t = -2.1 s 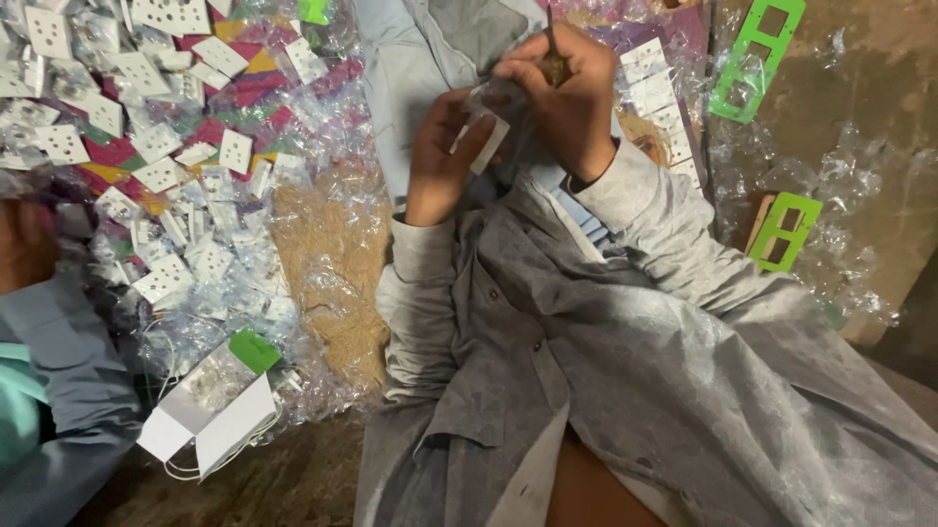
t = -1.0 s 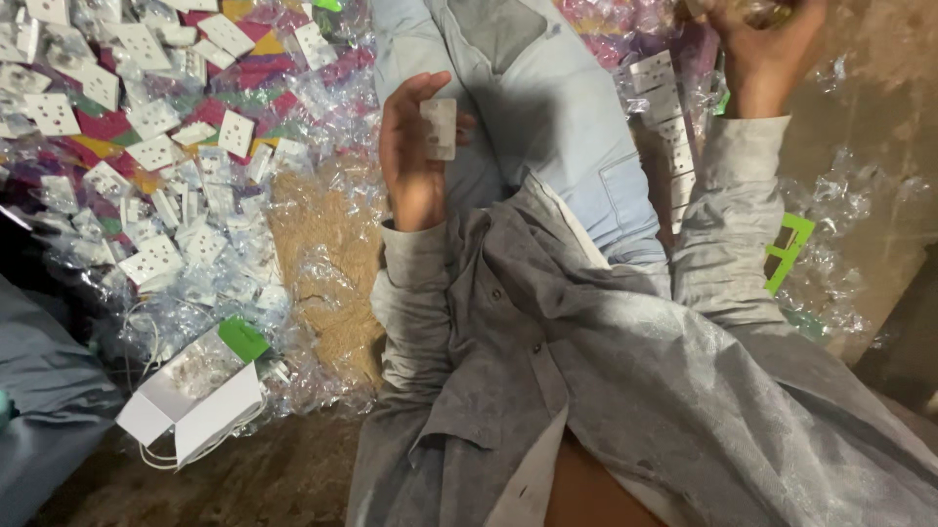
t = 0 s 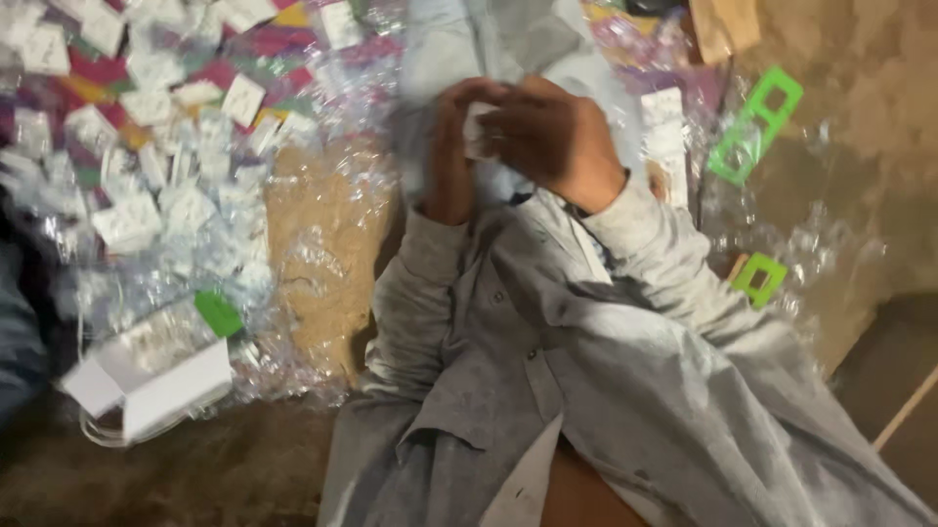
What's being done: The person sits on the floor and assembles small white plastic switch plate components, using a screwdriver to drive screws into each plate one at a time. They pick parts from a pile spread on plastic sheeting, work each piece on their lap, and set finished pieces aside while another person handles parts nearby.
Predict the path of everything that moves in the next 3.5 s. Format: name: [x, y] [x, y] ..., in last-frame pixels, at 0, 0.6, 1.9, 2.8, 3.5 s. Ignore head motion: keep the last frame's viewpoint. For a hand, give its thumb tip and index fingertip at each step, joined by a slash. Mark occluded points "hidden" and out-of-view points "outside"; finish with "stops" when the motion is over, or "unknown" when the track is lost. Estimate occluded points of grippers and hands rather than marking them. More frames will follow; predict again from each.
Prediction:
white socket plate: [478, 130] [515, 77] [527, 70] hidden hidden
left hand: [452, 114]/[487, 88] [490, 38]/[525, 46] [517, 39]/outside [458, 30]/[518, 35] [477, 31]/[510, 13]
right hand: [495, 145]/[493, 121] [409, 132]/[415, 109] [518, 90]/[526, 61] [389, 47]/outside [551, 101]/[554, 72]

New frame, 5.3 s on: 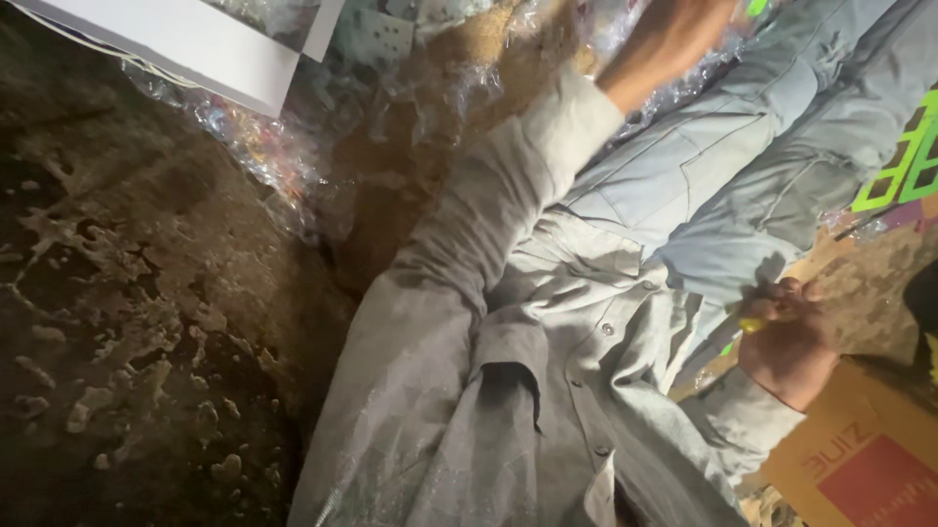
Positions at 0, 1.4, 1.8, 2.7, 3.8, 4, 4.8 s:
white socket plate: hidden [713, 223] [694, 215] [663, 180] [664, 176] [666, 178] [676, 187]
yellow-handled screwdriver: [756, 322] [715, 259] [702, 258] hidden hidden hidden hidden
smartphone: hidden [694, 377] [694, 377] [694, 377] [606, 331] [606, 334] [656, 384]
left hand: outside [700, 208]/[724, 183] [702, 165]/[683, 197] [684, 133]/[669, 180] [692, 126]/[670, 176] [695, 129]/[672, 176] [705, 140]/[681, 185]
right hand: [798, 294]/[807, 286] [710, 249]/[732, 251] [693, 247]/[712, 254] [758, 310]/[753, 303] [567, 343]/[618, 335] [570, 338]/[616, 335] [665, 404]/[658, 370]

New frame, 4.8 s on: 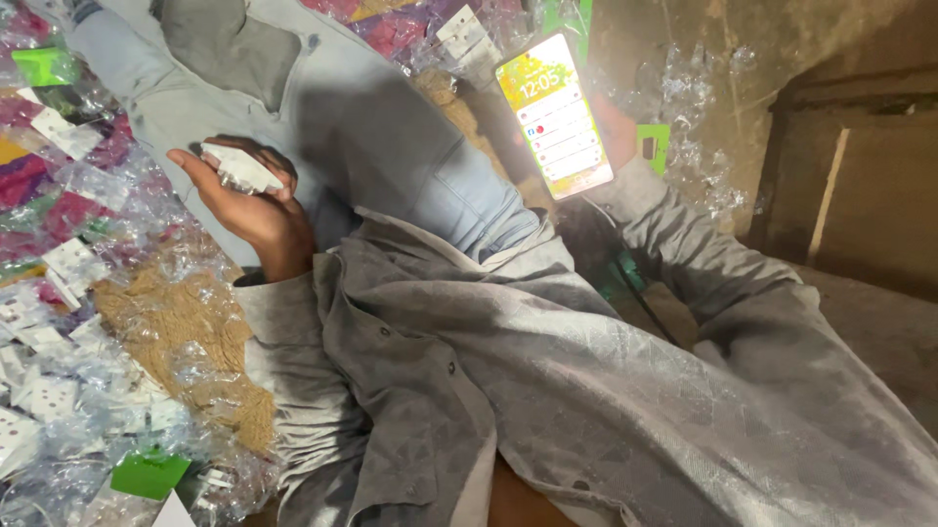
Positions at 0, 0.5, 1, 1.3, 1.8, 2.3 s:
white socket plate: [242, 167] [244, 168] [248, 164] [259, 151] [291, 123] [296, 120]
smartphone: [554, 117] [555, 116] [480, 113] [488, 116] [454, 104] [454, 104]
left hand: [168, 159]/[239, 161] [170, 161]/[241, 162] [175, 158]/[244, 160] [197, 148]/[253, 148] [255, 131]/[253, 114] [245, 116]/[283, 110]
right hand: [593, 97]/[550, 95] [593, 98]/[550, 95] [499, 136]/[497, 95] [478, 121]/[479, 90] [323, 159]/[288, 112] [287, 72]/[296, 77]

